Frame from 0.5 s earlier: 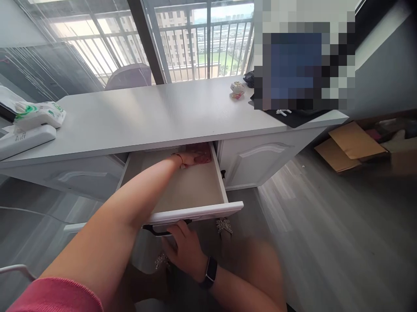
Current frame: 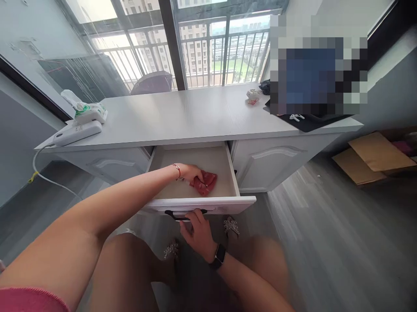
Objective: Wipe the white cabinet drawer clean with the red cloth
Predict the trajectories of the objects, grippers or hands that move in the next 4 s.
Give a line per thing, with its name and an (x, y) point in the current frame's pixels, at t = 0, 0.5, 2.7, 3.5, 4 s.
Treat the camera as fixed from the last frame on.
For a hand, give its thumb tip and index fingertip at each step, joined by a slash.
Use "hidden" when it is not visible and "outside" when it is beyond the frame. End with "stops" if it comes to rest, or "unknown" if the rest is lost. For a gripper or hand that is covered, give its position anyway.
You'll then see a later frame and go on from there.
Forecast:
red cloth: hidden (203, 188) hidden (213, 215) (142, 219)
white drawer with black handle: (190, 189) (190, 189) (174, 194) stops
right hand: (182, 223)/(183, 220) (182, 223)/(183, 221) (238, 208)/(229, 193) (236, 208)/(229, 195) (228, 212)/(227, 196)

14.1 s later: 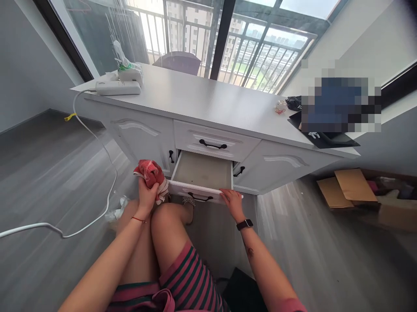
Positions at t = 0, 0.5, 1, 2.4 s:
red cloth: (151, 176) hidden hidden (177, 178)
white drawer with black handle: (202, 181) (203, 174) stops
right hand: (221, 192)/(219, 189) (221, 178)/(221, 178) (223, 173)/(222, 179) (223, 172)/(222, 176)

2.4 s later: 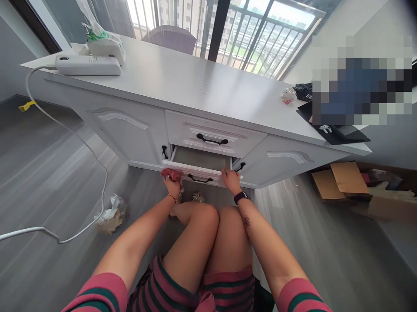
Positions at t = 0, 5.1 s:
red cloth: (172, 177) (187, 219)
white drawer with black handle: (201, 169) (204, 161)
left hand: (178, 180)/(175, 175) (183, 211)/(189, 210)
right hand: (223, 170)/(221, 174) (208, 178)/(204, 173)

